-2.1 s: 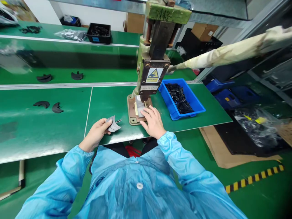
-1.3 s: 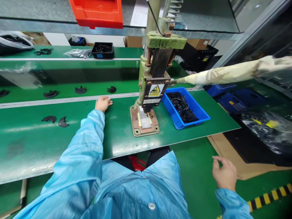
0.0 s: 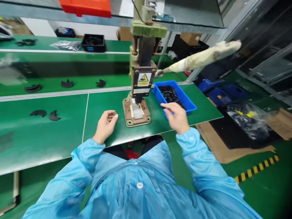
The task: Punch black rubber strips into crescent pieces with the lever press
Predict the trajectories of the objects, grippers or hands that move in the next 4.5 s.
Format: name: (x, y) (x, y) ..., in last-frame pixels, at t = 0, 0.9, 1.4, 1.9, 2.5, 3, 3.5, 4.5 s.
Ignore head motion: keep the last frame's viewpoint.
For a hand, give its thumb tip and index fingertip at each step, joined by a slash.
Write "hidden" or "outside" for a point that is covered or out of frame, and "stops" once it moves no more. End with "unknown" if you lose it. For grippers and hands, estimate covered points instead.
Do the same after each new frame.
cloth-wrapped press lever: (203, 58) (203, 58) (187, 84) (168, 97) (167, 95) (169, 97) (170, 97) (166, 96)
dark crescent piece: (53, 116) (53, 116) (53, 116) (53, 116) (59, 112) (110, 112) (133, 107) (132, 107)
left hand: (119, 115)/(116, 112) (130, 110)/(132, 109) (133, 110)/(137, 108) (122, 108)/(123, 105) (62, 112)/(58, 114) (110, 114)/(111, 109) (133, 105)/(129, 108) (139, 108)/(134, 108)
right hand: (166, 110)/(162, 105) (188, 88)/(194, 65) (187, 93)/(187, 97) (166, 118)/(170, 120) stops

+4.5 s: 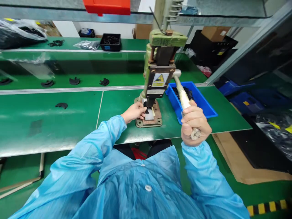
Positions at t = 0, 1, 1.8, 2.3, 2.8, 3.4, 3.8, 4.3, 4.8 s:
cloth-wrapped press lever: (184, 100) (186, 101) (188, 101) (188, 101) (196, 96) (212, 86) (235, 60) stops
dark crescent piece: (62, 105) (79, 100) (139, 112) (143, 106) (144, 109) (144, 110) (131, 120) (135, 134) (134, 139)
black rubber strip: (147, 111) (147, 111) (147, 111) (147, 111) (147, 111) (148, 108) (141, 118) (145, 132) (145, 132)
left hand: (151, 109)/(146, 109) (80, 103)/(79, 102) (141, 108)/(136, 109) (146, 105)/(142, 106) (146, 107)/(141, 106) (148, 106)/(143, 108) (140, 115)/(134, 117) (145, 128)/(138, 128) (144, 126)/(138, 125)

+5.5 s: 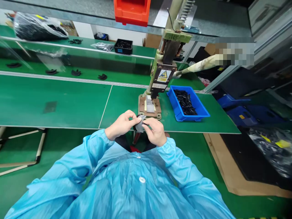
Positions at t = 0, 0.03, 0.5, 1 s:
dark crescent piece: (140, 123) (139, 124) (133, 126) (119, 109)
black rubber strip: (145, 123) (145, 124) (152, 123) (157, 122)
left hand: (140, 118)/(134, 123) (140, 119)/(134, 123) (136, 120)/(132, 124) (121, 104)/(119, 107)
right hand: (142, 125)/(141, 124) (142, 125)/(141, 125) (138, 126)/(137, 124) (153, 121)/(153, 119)

